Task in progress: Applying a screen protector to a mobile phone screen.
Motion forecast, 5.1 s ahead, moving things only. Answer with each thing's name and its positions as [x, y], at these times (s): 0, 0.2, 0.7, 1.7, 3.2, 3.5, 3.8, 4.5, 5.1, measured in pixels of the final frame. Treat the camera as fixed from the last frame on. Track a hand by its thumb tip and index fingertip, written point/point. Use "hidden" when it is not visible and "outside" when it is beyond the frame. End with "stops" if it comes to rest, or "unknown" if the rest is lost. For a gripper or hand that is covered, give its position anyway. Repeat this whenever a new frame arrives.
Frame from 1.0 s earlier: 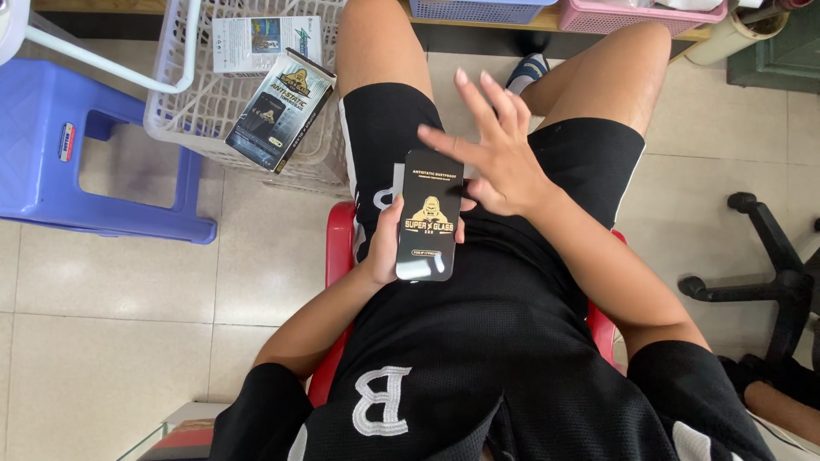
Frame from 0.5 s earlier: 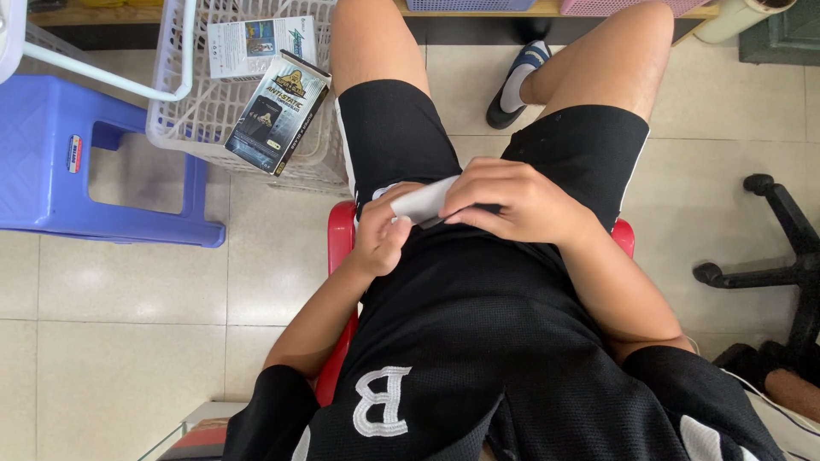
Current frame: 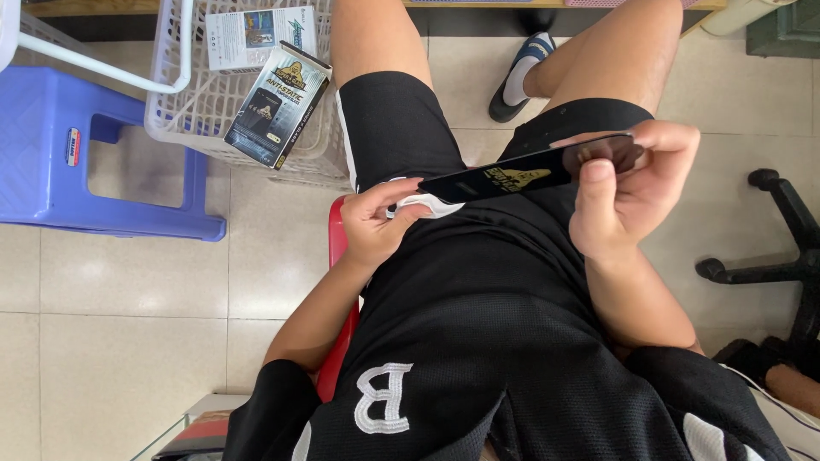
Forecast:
black glass screen protector with gold logo: [525, 173] [495, 177] [489, 179] [450, 198] hidden hidden hidden hidden hidden
white protective sleeve: [430, 205] [427, 208] [430, 211] [421, 211] [450, 212] [430, 235] [446, 259] [481, 253] [501, 249]
anti-static screen protector box: [278, 105] [278, 105] [278, 105] [278, 105] [284, 87] [375, 125] [402, 163] [435, 215] [420, 203]
left hand: [424, 207]/[415, 182] [423, 209]/[410, 177] [420, 203]/[408, 173] [433, 212]/[429, 197] [300, 111]/[253, 32] [395, 158]/[344, 80] [432, 194]/[368, 136] [428, 243]/[392, 233] [384, 238]/[387, 230]
right hand: [599, 156]/[633, 146] [564, 165]/[594, 156] [540, 160]/[568, 144] [458, 204]/[462, 181] [455, 219]/[442, 209] [454, 242]/[434, 231] [485, 262]/[446, 253] [500, 259]/[479, 235] [558, 282]/[528, 242]

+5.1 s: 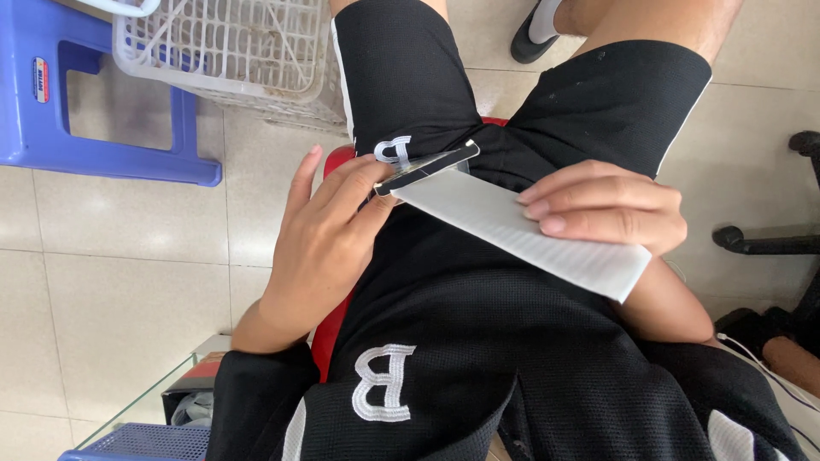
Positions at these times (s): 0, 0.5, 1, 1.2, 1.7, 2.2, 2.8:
white protective sleeve: [519, 230] [495, 248] [424, 202] [413, 194] [400, 172] hidden hidden
anti-static screen protector box: [425, 172] [432, 187] [426, 185] [420, 185] [411, 169] [421, 164] [414, 161]
left hand: [382, 208]/[386, 199] [389, 211]/[390, 207] [393, 212]/[406, 192] [401, 208]/[407, 194] [390, 189]/[402, 176] [391, 195]/[381, 170] [422, 180]/[406, 165]
right hand: [585, 275]/[552, 224] [518, 284]/[512, 227] [455, 236]/[443, 196] [463, 205]/[444, 188] [432, 185]/[434, 170] [440, 210]/[421, 164] [461, 151]/[462, 137]

